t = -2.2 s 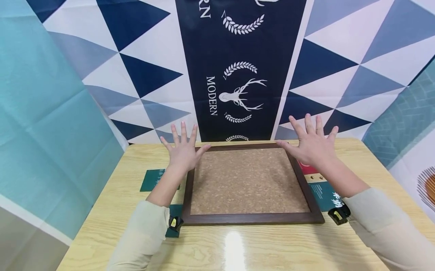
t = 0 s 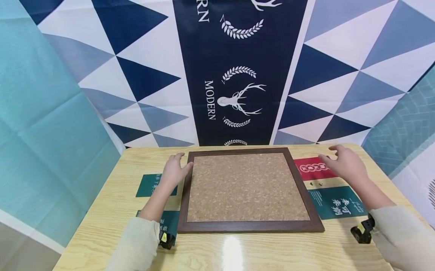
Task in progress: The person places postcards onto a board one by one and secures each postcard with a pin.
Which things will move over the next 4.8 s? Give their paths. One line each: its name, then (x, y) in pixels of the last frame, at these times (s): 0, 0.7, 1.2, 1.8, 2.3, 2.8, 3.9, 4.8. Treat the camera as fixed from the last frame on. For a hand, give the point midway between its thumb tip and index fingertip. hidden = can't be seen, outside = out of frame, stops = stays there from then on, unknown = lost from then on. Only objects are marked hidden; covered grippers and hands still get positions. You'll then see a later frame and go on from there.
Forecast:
left hand: (195, 158) (196, 167) (197, 172) (197, 175) stops
right hand: (331, 153) (340, 163) (344, 169) (344, 174) (342, 177) (345, 174) (351, 160) (348, 159)

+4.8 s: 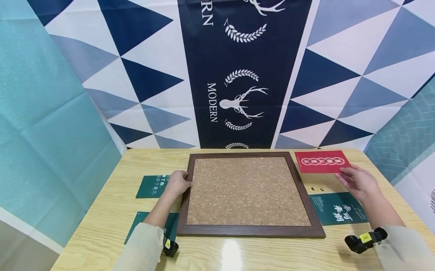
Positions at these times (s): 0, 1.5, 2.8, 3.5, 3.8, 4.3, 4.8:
red postcard: (323, 162) (300, 159) (276, 158) (264, 157) (259, 157) (255, 157) (251, 158)
right hand: (350, 164) (329, 159) (303, 157) (289, 157) (286, 157) (281, 158) (276, 159)

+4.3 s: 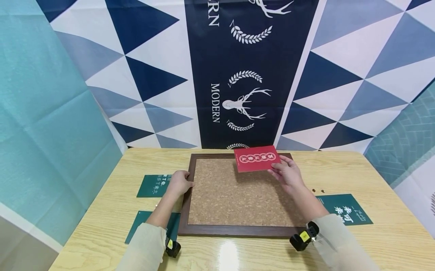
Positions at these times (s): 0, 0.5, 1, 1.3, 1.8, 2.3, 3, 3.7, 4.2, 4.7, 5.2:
red postcard: (257, 158) (252, 159) (245, 158) (242, 160) (239, 161) (235, 162) (229, 164) (224, 165) (222, 166) (220, 166) (217, 168)
right hand: (283, 160) (278, 160) (271, 160) (268, 162) (264, 163) (259, 164) (252, 165) (247, 166) (244, 166) (242, 167) (242, 170)

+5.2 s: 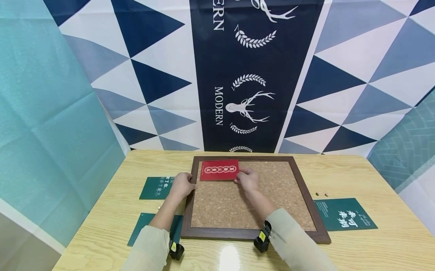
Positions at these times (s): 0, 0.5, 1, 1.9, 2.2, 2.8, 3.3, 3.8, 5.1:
right hand: (245, 172) (245, 173) (246, 173) (245, 178) (245, 178) (243, 173) (251, 168) (262, 165) (304, 165)

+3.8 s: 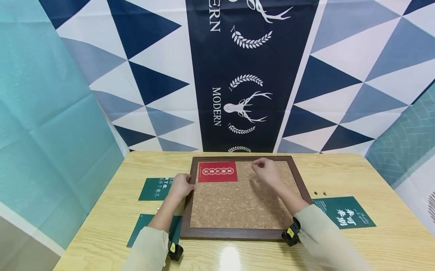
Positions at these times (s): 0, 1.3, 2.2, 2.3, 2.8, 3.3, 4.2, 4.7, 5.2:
right hand: (260, 165) (302, 164) (316, 169) (317, 170) (322, 175) (328, 181) (334, 188) (334, 193) (333, 195)

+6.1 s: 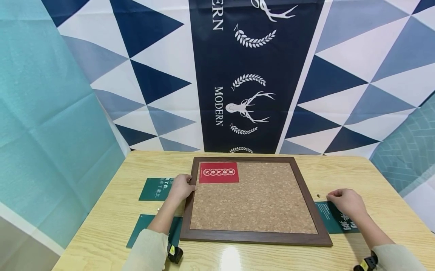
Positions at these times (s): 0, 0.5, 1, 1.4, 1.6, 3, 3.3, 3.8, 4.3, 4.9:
small metal thumbtack: (328, 196) (328, 195) (329, 192) (329, 190) (328, 190) (317, 183) (314, 181) (306, 179) (297, 177) (287, 176)
right hand: (337, 198) (337, 196) (339, 193) (338, 191) (338, 190) (327, 180) (324, 179) (315, 178) (306, 176) (296, 175)

